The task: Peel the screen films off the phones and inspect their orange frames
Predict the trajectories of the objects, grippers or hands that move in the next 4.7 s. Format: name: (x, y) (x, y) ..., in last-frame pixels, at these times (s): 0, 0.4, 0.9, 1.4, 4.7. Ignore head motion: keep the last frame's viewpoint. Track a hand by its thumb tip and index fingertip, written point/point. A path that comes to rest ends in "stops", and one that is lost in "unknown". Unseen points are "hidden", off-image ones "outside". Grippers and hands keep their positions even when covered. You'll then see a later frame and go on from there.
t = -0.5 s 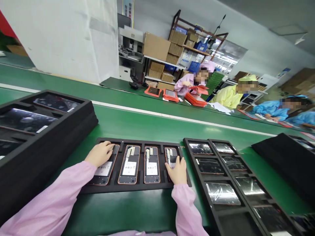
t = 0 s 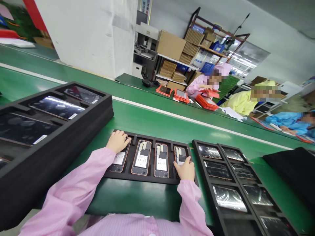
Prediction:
orange-framed phone: (119, 157) (117, 153) (119, 151) (119, 151) (156, 163)
orange-framed phone: (142, 157) (142, 157) (142, 157) (142, 157) (151, 168)
orange-framed phone: (161, 161) (161, 161) (160, 163) (147, 157) (159, 166)
orange-framed phone: (181, 159) (169, 154) (163, 154) (149, 152) (163, 162)
left hand: (131, 138)/(129, 139) (123, 131)/(123, 133) (120, 131)/(131, 133) (119, 131)/(129, 130) (159, 174)/(164, 158)
right hand: (176, 163)/(189, 158) (165, 156)/(178, 147) (154, 157)/(169, 149) (142, 152)/(156, 140) unknown

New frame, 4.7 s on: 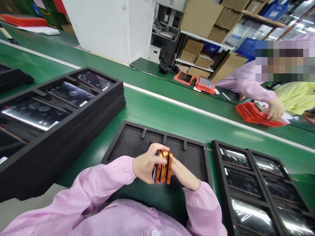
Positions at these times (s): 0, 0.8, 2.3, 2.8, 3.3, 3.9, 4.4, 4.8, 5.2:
orange-framed phone: (160, 167) (155, 156) (152, 153) (138, 141) (139, 141) (155, 159) (156, 163) stops
orange-framed phone: (156, 167) (150, 160) (147, 161) (131, 146) (132, 145) (150, 163) (150, 169) stops
orange-framed phone: (165, 167) (163, 161) (169, 162) (168, 153) (173, 149) (158, 159) (159, 164) stops
orange-framed phone: (169, 168) (167, 164) (174, 162) (173, 154) (180, 149) (161, 161) (162, 166) stops
left hand: (163, 180)/(171, 165) (158, 187)/(146, 136) (153, 187)/(143, 134) (140, 171)/(127, 120) (142, 167)/(128, 120) (157, 187)/(146, 135) (156, 189)/(151, 136) (157, 189)/(161, 147) (158, 186)/(161, 147)

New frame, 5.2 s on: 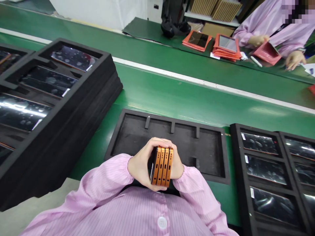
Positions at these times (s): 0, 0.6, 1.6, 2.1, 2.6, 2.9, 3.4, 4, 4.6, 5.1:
orange-framed phone: (161, 166) (161, 167) (163, 160) (163, 159) (162, 162) (162, 160) (161, 159) (161, 162) (157, 153) (153, 156)
orange-framed phone: (156, 165) (156, 166) (157, 160) (157, 158) (157, 162) (157, 159) (156, 158) (156, 161) (152, 153) (148, 155)
orange-framed phone: (165, 167) (166, 167) (167, 161) (167, 159) (166, 163) (166, 161) (165, 159) (165, 163) (161, 154) (157, 156)
orange-framed phone: (169, 167) (170, 168) (171, 161) (170, 160) (170, 163) (170, 161) (169, 160) (170, 163) (165, 155) (161, 157)
left hand: (166, 196)/(169, 147) (164, 201)/(169, 148) (165, 186)/(170, 142) (165, 184)/(169, 142) (165, 186)/(170, 145) (165, 184)/(169, 143) (165, 184)/(169, 142) (166, 187)/(170, 144) (160, 180)/(163, 137) (153, 183)/(159, 139)

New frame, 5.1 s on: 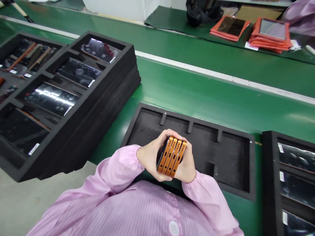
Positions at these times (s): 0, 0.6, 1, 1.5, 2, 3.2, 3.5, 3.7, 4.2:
orange-framed phone: (170, 156) (171, 162) (173, 163) (172, 164) (170, 161) (173, 168) stops
orange-framed phone: (164, 154) (166, 160) (167, 161) (167, 163) (165, 160) (168, 166) stops
orange-framed phone: (174, 157) (176, 164) (177, 164) (177, 166) (175, 163) (178, 169) stops
orange-framed phone: (179, 159) (181, 165) (183, 165) (182, 167) (179, 164) (183, 171) stops
left hand: (168, 184)/(180, 140) (168, 195)/(183, 146) (170, 193)/(183, 147) (164, 204)/(182, 148) (161, 198)/(180, 145) (172, 199)/(184, 149) (173, 198)/(183, 149) (172, 199)/(183, 149) (172, 201)/(184, 149)
right hand: (158, 169)/(178, 139) (208, 206)/(209, 178) (161, 215)/(173, 230) (170, 217)/outside (170, 204)/outside (189, 214)/outside (184, 214)/outside (181, 212)/outside (183, 216)/outside

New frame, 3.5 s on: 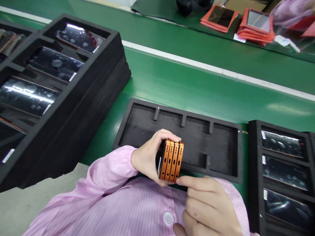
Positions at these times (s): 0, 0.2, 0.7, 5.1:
right hand: (181, 205)/(190, 232) (178, 204)/(186, 229) (179, 207)/(184, 235) outside

